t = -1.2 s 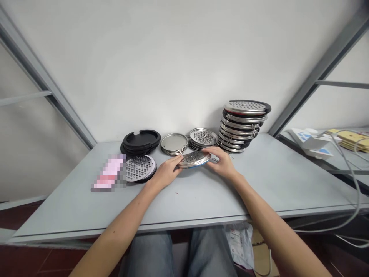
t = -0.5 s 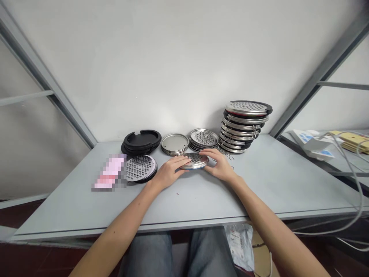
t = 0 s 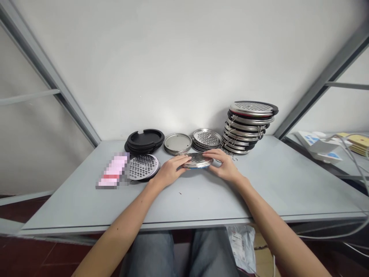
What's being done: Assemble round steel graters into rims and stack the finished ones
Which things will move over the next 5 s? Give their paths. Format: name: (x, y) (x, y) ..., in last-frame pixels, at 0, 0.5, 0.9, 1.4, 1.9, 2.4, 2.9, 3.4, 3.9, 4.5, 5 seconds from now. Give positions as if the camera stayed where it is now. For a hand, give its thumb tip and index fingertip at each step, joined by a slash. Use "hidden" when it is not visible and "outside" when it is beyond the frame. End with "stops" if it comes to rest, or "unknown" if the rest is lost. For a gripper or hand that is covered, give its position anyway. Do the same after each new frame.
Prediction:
round perforated steel grater: (197, 161) (195, 162) (196, 165) (195, 166) (194, 166) (198, 171) (198, 168) (196, 166) stops
left hand: (187, 168)/(192, 158) (190, 173)/(193, 160) (190, 178)/(194, 165) (191, 187)/(194, 169) (190, 174)/(189, 159) (194, 180)/(193, 162) (194, 178)/(191, 160) (193, 175)/(191, 160) (191, 172)/(192, 162) (149, 145)/(140, 133) (140, 150)/(140, 144)
right hand: (207, 164)/(202, 156) (205, 165)/(199, 159) (202, 181)/(197, 159) (202, 176)/(199, 161) (202, 169)/(199, 154) (197, 172)/(193, 158) (207, 160)/(201, 153) (204, 168)/(201, 154) stops

